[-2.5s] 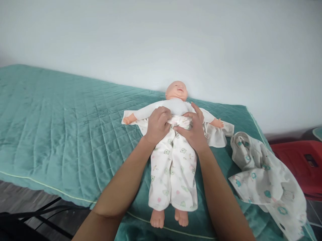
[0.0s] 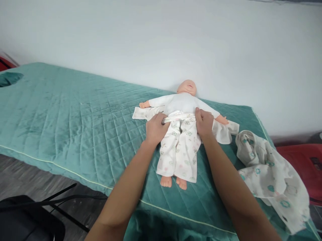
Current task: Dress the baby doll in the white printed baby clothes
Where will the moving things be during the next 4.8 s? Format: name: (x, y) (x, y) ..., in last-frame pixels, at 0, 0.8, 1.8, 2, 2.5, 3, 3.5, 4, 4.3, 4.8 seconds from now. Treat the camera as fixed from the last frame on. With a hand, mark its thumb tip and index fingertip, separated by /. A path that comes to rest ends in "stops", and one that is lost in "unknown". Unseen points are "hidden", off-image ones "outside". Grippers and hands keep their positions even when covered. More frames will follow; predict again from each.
white printed baby pants: (179, 145) (178, 147) (178, 151) (177, 151) (179, 149) (181, 152) (180, 155) (180, 156) (179, 156) (181, 159)
left hand: (167, 121)/(167, 119) (169, 122)/(170, 116) (166, 125)/(169, 122) (167, 125)/(169, 123) (168, 128)/(169, 126) (169, 138)/(166, 138) (169, 136)/(169, 134) (168, 135)/(170, 131) (169, 140)/(169, 140) (176, 154)/(169, 146)
right hand: (197, 108)/(201, 120) (180, 119)/(186, 115) (184, 132)/(189, 135) (185, 129)/(190, 133) (186, 127)/(190, 130) (188, 126)/(193, 129) (192, 138)/(197, 148) (189, 145)/(192, 145) (188, 142)/(191, 140) (189, 146)/(194, 151)

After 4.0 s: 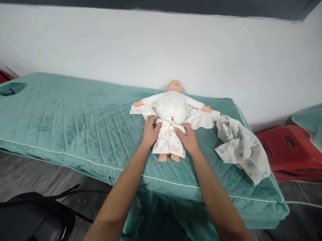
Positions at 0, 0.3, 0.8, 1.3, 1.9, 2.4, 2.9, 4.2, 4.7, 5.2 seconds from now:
white printed baby pants: (170, 139) (169, 139) (171, 141) (170, 143) (171, 146) (172, 142) (172, 147) hidden outside hidden
left hand: (160, 123)/(161, 120) (160, 127)/(161, 127) (166, 137)/(161, 131) (165, 137)/(162, 137) (171, 166)/(164, 137) (171, 158)/(165, 138) (167, 156)/(162, 146) unknown
right hand: (176, 128)/(179, 129) (175, 127)/(179, 126) (176, 130)/(181, 134) (175, 134)/(180, 140) (177, 146)/(185, 154) (173, 158)/(178, 147) (175, 154)/(186, 151) unknown

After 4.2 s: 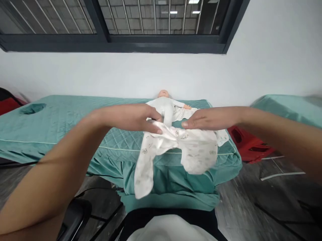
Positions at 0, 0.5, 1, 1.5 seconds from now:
white printed baby pants: (176, 144) (180, 137) (171, 117) (150, 103)
right hand: (182, 123)/(193, 132) (210, 79)/(205, 105) (168, 98)/(174, 101) (153, 78)/(165, 88)

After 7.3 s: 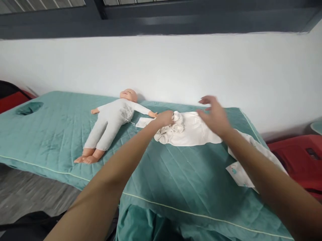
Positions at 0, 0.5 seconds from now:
white printed baby pants: (172, 126) (167, 118)
left hand: (173, 121)/(173, 118) (152, 115)/(157, 113)

